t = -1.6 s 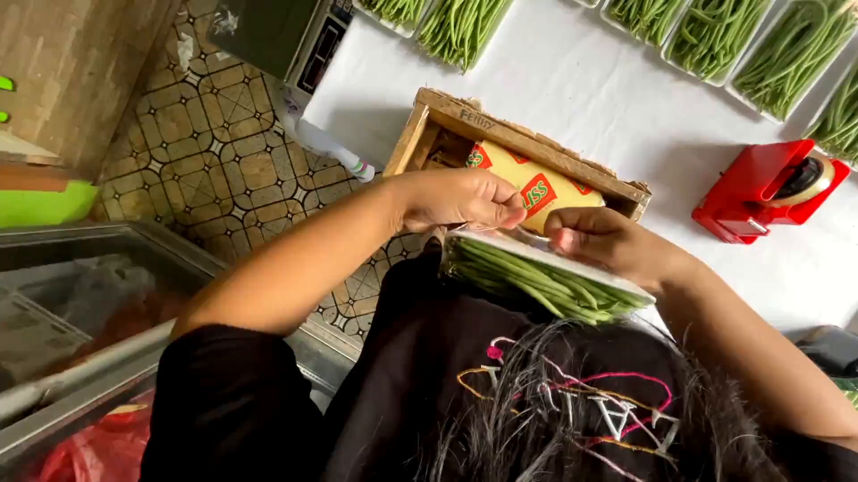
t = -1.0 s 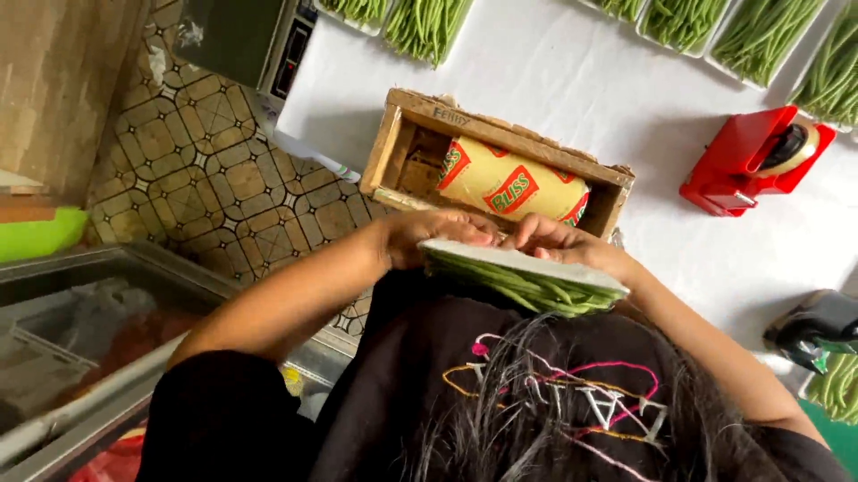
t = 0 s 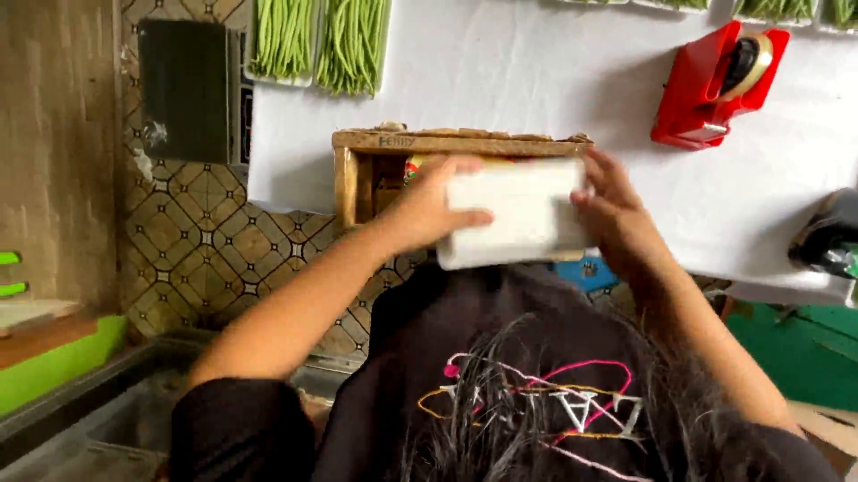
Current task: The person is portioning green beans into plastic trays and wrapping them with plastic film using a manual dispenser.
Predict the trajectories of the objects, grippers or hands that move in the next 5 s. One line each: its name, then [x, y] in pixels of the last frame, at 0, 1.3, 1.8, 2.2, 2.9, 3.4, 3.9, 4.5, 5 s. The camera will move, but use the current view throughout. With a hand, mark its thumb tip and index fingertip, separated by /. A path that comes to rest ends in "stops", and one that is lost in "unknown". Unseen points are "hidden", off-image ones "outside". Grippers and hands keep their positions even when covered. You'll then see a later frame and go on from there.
white tray of green beans: [516, 212] [523, 171] [523, 171] [523, 171] [541, 169] [539, 166] [538, 168] [545, 177] [545, 177]
left hand: [489, 221]/[476, 165] [678, 147]/[675, 173] [725, 136]/[710, 136] [699, 166]/[695, 163] [590, 117]/[584, 115] [577, 127]/[569, 132] [575, 135]/[571, 132] [682, 152]/[684, 143] [723, 142]/[707, 146]
right hand: [576, 198]/[588, 148] [721, 162]/[714, 171] [696, 210]/[690, 210] [707, 217]/[704, 213] [592, 208]/[619, 200] [587, 207]/[615, 203] [635, 198]/[656, 194] [737, 120]/[731, 131] [699, 224]/[690, 225]

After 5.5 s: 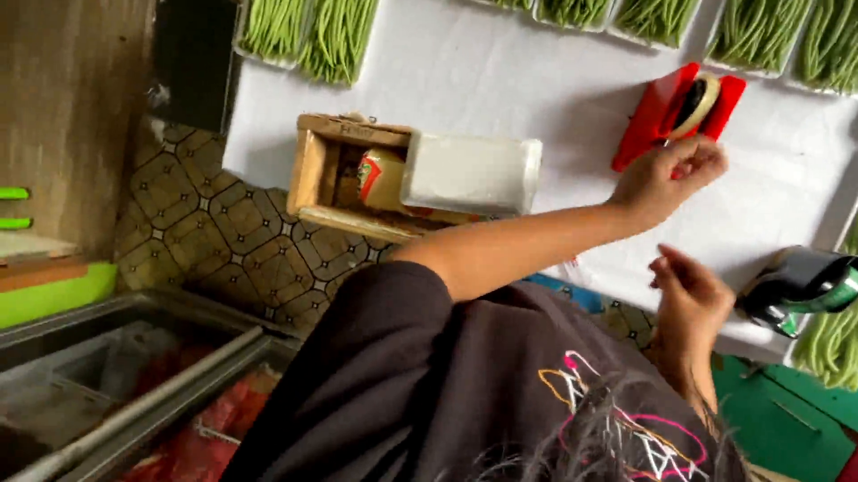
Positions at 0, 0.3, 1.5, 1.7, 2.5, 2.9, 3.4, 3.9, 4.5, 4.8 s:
left hand: [721, 167]/[719, 167] [504, 95]/[506, 85] [432, 135]/[429, 134] [429, 131]/[417, 112] [428, 128]/[434, 131] [464, 113]/[473, 104] [670, 191]/[650, 188] [656, 196]/[655, 198] [502, 119]/[501, 116] [477, 137]/[476, 140]
right hand: [658, 260]/[664, 245] [533, 211]/[570, 189] [433, 213]/[456, 210] [432, 212]/[452, 210] [593, 202]/[602, 195] [672, 151]/[664, 160] [648, 231]/[638, 233] [644, 247]/[641, 244] [517, 203]/[547, 191] [476, 211]/[501, 211]

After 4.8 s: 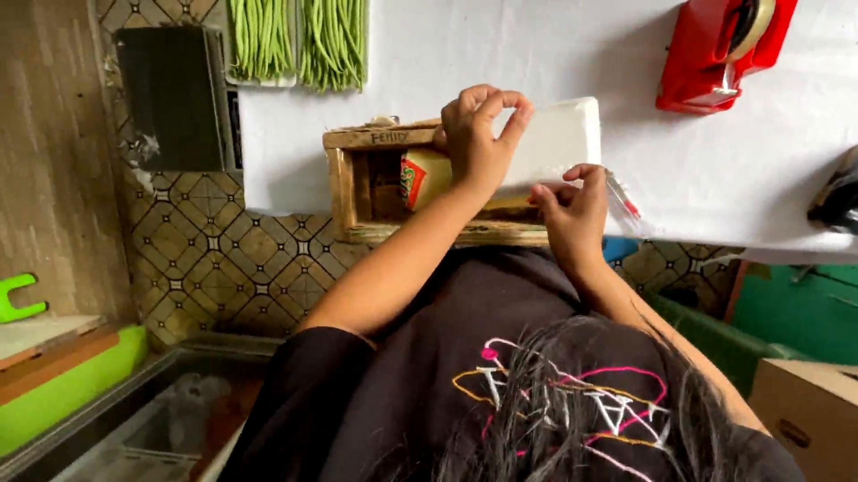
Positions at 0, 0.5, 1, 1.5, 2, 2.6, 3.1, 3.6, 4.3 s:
white tray of green beans: [534, 147] [537, 146] [533, 146] [526, 147] [515, 144] [532, 183] outside outside outside
left hand: [529, 109]/[525, 113] [514, 113]/[514, 117] [510, 115]/[491, 90] [501, 113]/[488, 83] [440, 119]/[431, 128] [478, 87]/[530, 90] [534, 94]/[541, 83] [383, 191]/[371, 187] [408, 199]/[404, 193]
right hand: [538, 187]/[567, 181] [522, 188]/[553, 180] [520, 189]/[548, 178] [540, 177]/[543, 162] [561, 160]/[600, 116] [605, 204]/[603, 151] outside outside outside

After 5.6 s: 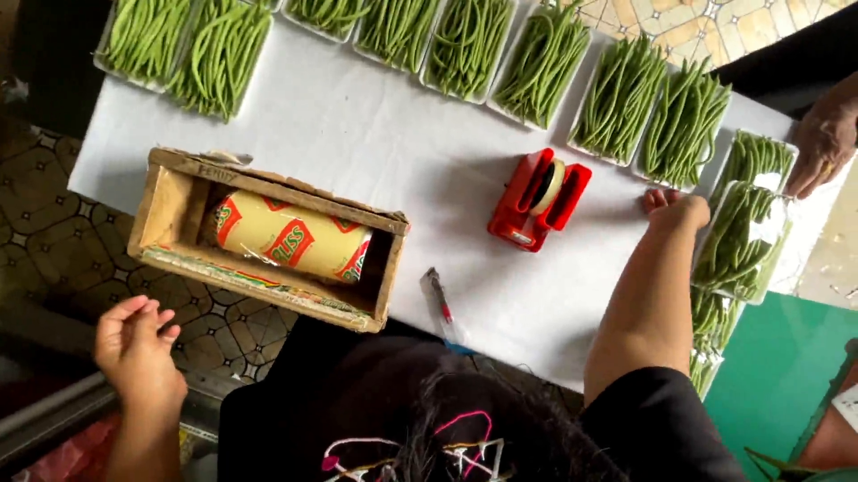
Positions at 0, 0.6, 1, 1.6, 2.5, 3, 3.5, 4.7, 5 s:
white tray of green beans: [684, 127] [685, 124] [718, 109] [508, 146] [275, 243] [270, 237] [269, 225] [450, 228] [443, 241]
yellow roll of plastic film: [291, 238] [291, 238] [291, 238] [291, 238] [291, 238] [291, 238] [291, 238] [341, 237] [334, 243]
left hand: [152, 311]/[142, 304] [164, 300]/[154, 294] [166, 295]/[159, 286] [349, 158]/[402, 160] [233, 208]/[281, 192] [214, 195]/[276, 183] [214, 188]/[270, 176] [284, 251]/[328, 238] [258, 266]/[322, 231]
right hand: [690, 207]/[680, 195] [692, 196]/[686, 177] [721, 182]/[713, 158] [565, 210]/[567, 208] [286, 125]/[284, 111] [293, 132]/[296, 127] [371, 130]/[378, 120] [529, 236]/[512, 209] [525, 250]/[504, 220]

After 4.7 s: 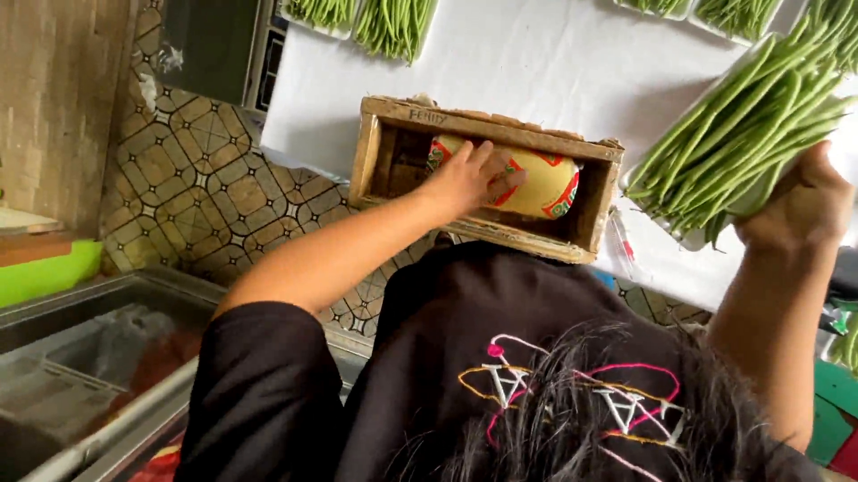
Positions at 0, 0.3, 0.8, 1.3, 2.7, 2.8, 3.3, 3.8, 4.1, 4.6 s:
white tray of green beans: [737, 137] [727, 152] [738, 161] [739, 151] [722, 163] [721, 164] [714, 167] [703, 168] [656, 138] [524, 100]
yellow roll of plastic film: [507, 178] [501, 184] [494, 183] [495, 182] [496, 185] [497, 185] [493, 183] [491, 185] [490, 188] [493, 194]
left hand: [473, 190]/[525, 173] [453, 205]/[522, 165] [453, 202]/[482, 154] [434, 175]/[440, 157] [470, 153]/[478, 155] [462, 182]/[483, 171] [499, 186]/[501, 174] [508, 177]/[510, 175] [506, 188]/[506, 190] [514, 263]/[509, 263]
right hand: [816, 143]/[794, 114] [808, 159]/[778, 129] [816, 173]/[791, 143] [827, 159]/[787, 126] [790, 177]/[769, 149] [788, 176]/[770, 151] [783, 179]/[765, 158] [772, 178]/[750, 152] [725, 129]/[695, 103] [585, 77]/[551, 76]

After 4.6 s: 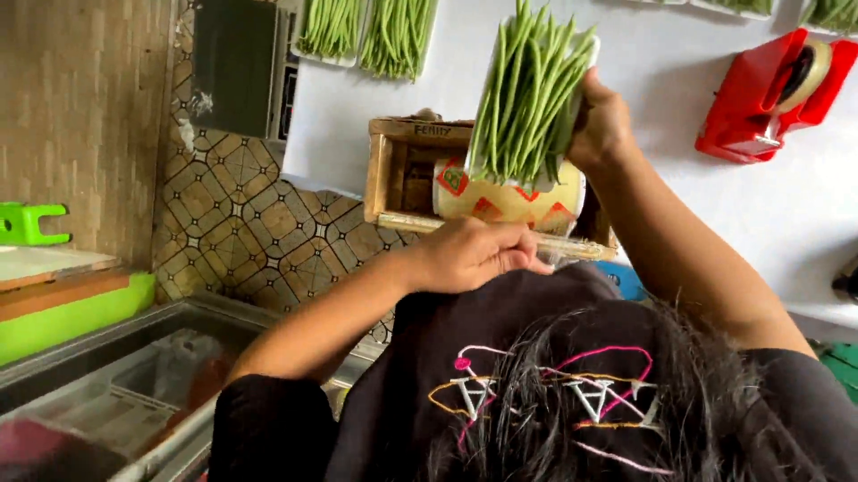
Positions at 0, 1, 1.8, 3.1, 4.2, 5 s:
white tray of green beans: [531, 100] [517, 130] [516, 142] [506, 162] stops
left hand: [529, 262]/[525, 263] [527, 295]/[524, 294] [522, 1]/[522, 14] [516, 32]/[513, 45] [525, 40]/[524, 50] [526, 40]/[526, 49]
right hand: [590, 71]/[556, 74] [575, 101]/[543, 97] [567, 121]/[553, 115] [542, 74]/[554, 73] [569, 122]/[551, 99] [569, 135]/[567, 103]

